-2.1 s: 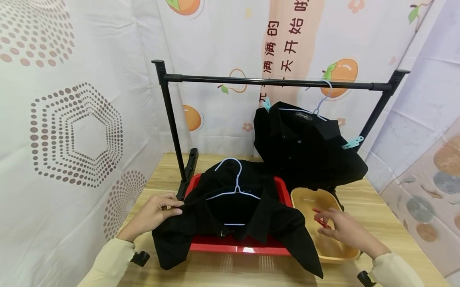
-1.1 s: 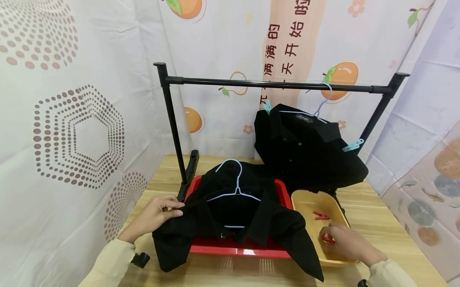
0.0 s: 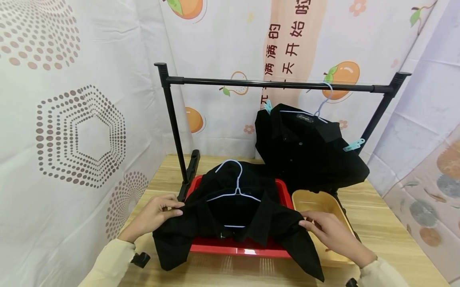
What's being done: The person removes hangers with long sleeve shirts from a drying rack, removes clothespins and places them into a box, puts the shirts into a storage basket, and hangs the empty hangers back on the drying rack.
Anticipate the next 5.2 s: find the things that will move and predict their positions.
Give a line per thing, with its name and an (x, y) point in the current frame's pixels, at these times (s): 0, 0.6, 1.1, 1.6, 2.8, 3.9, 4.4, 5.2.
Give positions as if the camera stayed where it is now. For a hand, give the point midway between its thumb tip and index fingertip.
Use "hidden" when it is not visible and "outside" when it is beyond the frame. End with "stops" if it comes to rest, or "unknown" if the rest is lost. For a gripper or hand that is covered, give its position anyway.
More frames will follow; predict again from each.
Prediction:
black long sleeve shirt: (235, 215) (235, 214) (237, 208) (238, 204) (236, 202) (235, 200) (234, 198) (236, 201)
light blue wire hanger: (237, 202) (235, 201) (229, 196) (223, 193) (209, 189) stops
left hand: (181, 211) (183, 209) (193, 202) (202, 193) (183, 190) (181, 192) (188, 190) (182, 190)
right hand: (299, 224) (301, 225) (299, 219) (294, 215) (291, 209) (285, 203) (287, 207) (279, 191)

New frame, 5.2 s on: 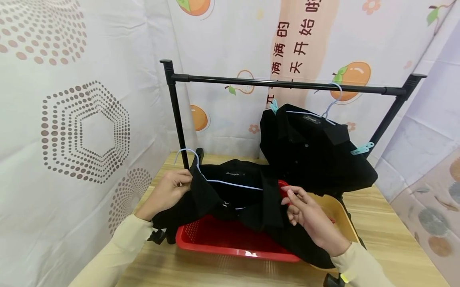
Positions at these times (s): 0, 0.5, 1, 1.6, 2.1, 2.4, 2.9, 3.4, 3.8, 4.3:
light blue wire hanger: (209, 187) (211, 189) (208, 187) (210, 185) (211, 187) (212, 187) (215, 188) (216, 191) (218, 194) (220, 196)
left hand: (184, 190) (191, 191) (186, 191) (190, 192) (190, 192) (190, 192) (197, 190) (197, 191) (200, 192) (201, 194)
right hand: (283, 193) (281, 208) (284, 203) (284, 203) (277, 205) (273, 213) (269, 215) (281, 197) (272, 207) (269, 211)

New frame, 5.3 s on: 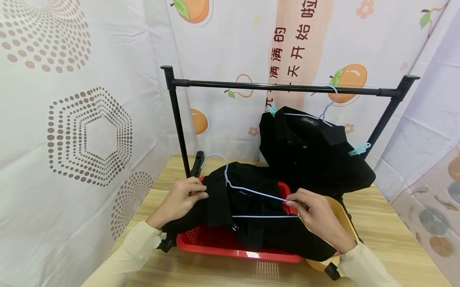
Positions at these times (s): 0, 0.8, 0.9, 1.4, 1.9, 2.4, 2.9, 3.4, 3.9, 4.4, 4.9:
light blue wire hanger: (231, 196) (249, 191) (250, 191) (259, 189) (264, 188) (268, 188) (270, 188) (275, 186) (278, 184) (280, 176) (282, 174)
left hand: (206, 196) (205, 197) (205, 197) (202, 198) (200, 199) (199, 201) (195, 201) (193, 204) (192, 212) (189, 208) (180, 212)
right hand: (287, 207) (307, 202) (309, 202) (317, 201) (323, 201) (327, 202) (329, 201) (333, 200) (337, 200) stops

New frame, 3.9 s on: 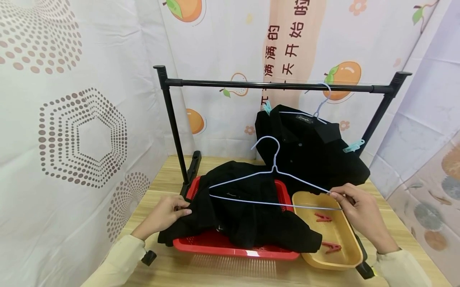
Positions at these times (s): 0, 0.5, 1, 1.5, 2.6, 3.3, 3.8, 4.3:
light blue wire hanger: (274, 183) (275, 174) (277, 172) (279, 170) (358, 139) (435, 140) hidden hidden
left hand: (188, 212) (185, 208) (176, 213) (179, 217) stops
right hand: (332, 197) (333, 196) (334, 195) (336, 193) (414, 182) outside unknown

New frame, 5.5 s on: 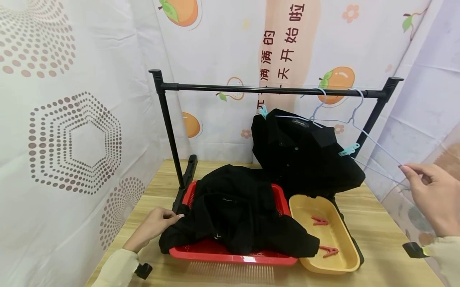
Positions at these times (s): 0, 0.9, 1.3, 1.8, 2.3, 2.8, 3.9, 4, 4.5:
black long sleeve shirt: (234, 214) (234, 214) (234, 214) (234, 213) (235, 205) (234, 210) (232, 209) (232, 209) (231, 204)
left hand: (177, 222) (176, 221) (174, 221) (168, 223) (191, 206) (202, 240) (198, 182) (198, 181) (192, 171)
right hand: (409, 168) (363, 192) (301, 228) (297, 238) (286, 211) (265, 246) (265, 184) (266, 184) (268, 171)

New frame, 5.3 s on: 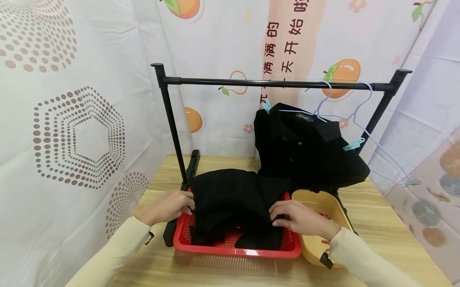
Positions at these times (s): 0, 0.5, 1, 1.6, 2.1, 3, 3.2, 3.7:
black long sleeve shirt: (234, 206) (238, 209) (238, 209) (238, 207) (239, 210) (237, 223) stops
left hand: (189, 214) (196, 206) (197, 182) (196, 174) (195, 199) (195, 238) (197, 239) (197, 226)
right hand: (272, 226) (275, 242) (276, 204) (283, 183) (277, 203) (268, 247) (269, 249) (272, 240)

